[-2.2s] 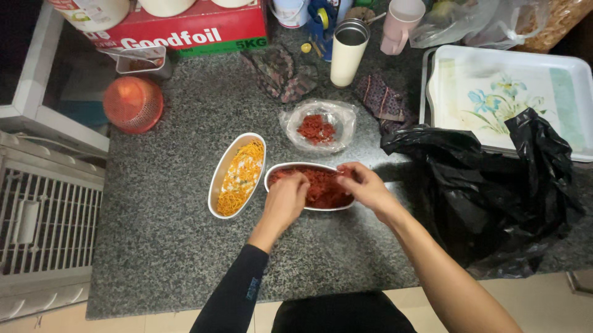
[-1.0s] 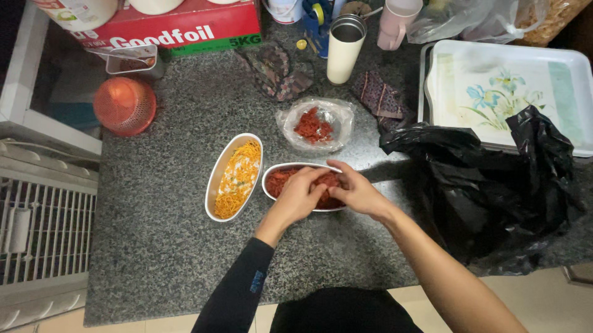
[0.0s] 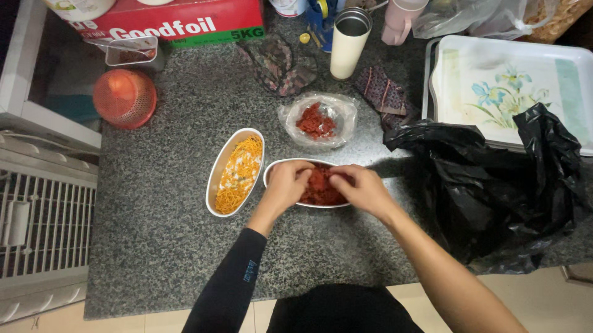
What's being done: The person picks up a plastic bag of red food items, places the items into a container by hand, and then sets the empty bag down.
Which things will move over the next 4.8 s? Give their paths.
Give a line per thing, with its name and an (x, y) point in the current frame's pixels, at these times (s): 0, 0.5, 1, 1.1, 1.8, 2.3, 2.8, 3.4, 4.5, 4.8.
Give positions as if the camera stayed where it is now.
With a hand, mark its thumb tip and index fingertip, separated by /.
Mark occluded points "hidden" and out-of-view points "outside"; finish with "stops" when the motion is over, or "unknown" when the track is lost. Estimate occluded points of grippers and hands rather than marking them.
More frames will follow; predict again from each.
clear plastic bag: (319, 120) (319, 120) (319, 120) (319, 120) (319, 120) (319, 120) (319, 120) (319, 120) (323, 95) (320, 93)
handful of red shredded food: (315, 122) (315, 122) (315, 122) (315, 122) (315, 122) (315, 122) (315, 122) (315, 122) (307, 99) (324, 88)
left hand: (310, 173)/(311, 167) (309, 175)/(313, 168) (308, 176)/(308, 174) (304, 180)/(308, 174) (311, 184)/(319, 168) (320, 180)/(322, 175) (333, 174)/(332, 172) (320, 177)/(327, 169) (294, 117)/(292, 101) (298, 113)/(287, 87)
right hand: (334, 180)/(333, 170) (341, 183)/(335, 169) (339, 182)/(339, 177) (344, 187)/(340, 176) (347, 185)/(341, 172) (353, 186)/(345, 176) (349, 189)/(348, 183) (355, 161)/(353, 155) (315, 112)/(308, 103) (322, 101)/(319, 98)

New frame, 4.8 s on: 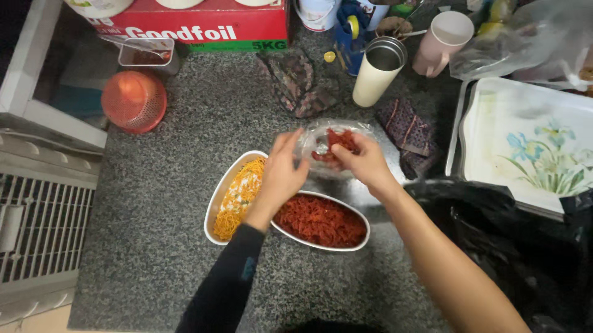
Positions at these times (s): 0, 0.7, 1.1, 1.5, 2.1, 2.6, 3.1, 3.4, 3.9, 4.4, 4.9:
clear plastic bag: (335, 145) (343, 162) stops
handful of red shredded food: (341, 144) (306, 209) (312, 207) (316, 212) (332, 212) (327, 218) (327, 216) (328, 215) (340, 214) (330, 215) hidden
left hand: (308, 158)/(300, 127) (288, 207)/(292, 199) (310, 222)/(309, 194) (303, 208)/(308, 202) (327, 214)/(328, 201) (317, 207)/(317, 204) (315, 205)/(313, 203) (321, 207)/(318, 205) (306, 212)/(310, 201) (326, 215)/(325, 205) (305, 203)/(304, 201)
right hand: (336, 148)/(332, 143) (315, 214)/(321, 200) (324, 204)/(323, 197) (332, 212)/(329, 203) (334, 210)/(335, 198) (336, 215)/(342, 216) (345, 215)/(342, 197) (331, 209)/(335, 202) (347, 214)/(348, 203) (334, 212)/(338, 205) (350, 219)/(351, 214)

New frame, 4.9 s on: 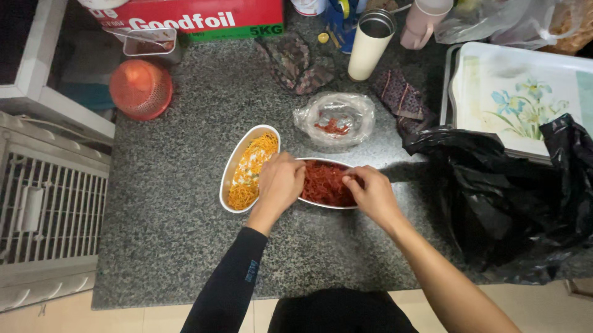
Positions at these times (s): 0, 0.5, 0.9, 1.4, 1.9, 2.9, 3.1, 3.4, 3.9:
clear plastic bag: (335, 119) (335, 119) (335, 119) (335, 119) (334, 120) (317, 122) (319, 118) (316, 119) (319, 127)
left hand: (303, 169)/(302, 169) (330, 181)/(332, 166) (321, 179)/(325, 169) (323, 184)/(327, 178) (300, 125)/(305, 119) (289, 143)/(272, 107) (295, 142)/(271, 104) (302, 152)/(272, 107) (293, 156)/(281, 118)
right hand: (346, 179)/(347, 175) (350, 183)/(349, 168) (355, 182)/(351, 167) (341, 187)/(343, 176) (356, 138)/(374, 127) (332, 134)/(354, 101) (324, 140)/(334, 114) (346, 128)/(354, 98) (339, 115)/(344, 100)

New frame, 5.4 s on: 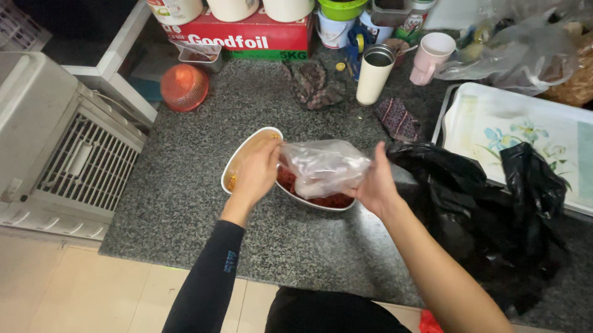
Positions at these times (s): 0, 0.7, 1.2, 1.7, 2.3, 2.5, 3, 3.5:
clear plastic bag: (324, 167) (331, 172) (314, 159) (310, 151) (307, 136) (310, 134) (310, 135) (273, 96)
left hand: (276, 148)/(280, 142) (302, 156)/(304, 152) (266, 140)/(271, 140) (272, 151)/(267, 136) (271, 149)/(266, 127) (273, 147)/(269, 125) (274, 138)/(270, 116) (249, 122)/(236, 118)
right hand: (381, 147)/(348, 157) (354, 170)/(357, 159) (359, 147)/(345, 146) (353, 145)/(343, 147) (361, 148)/(355, 147) (323, 173)/(324, 155) (322, 181)/(322, 177) (345, 189)/(344, 182)

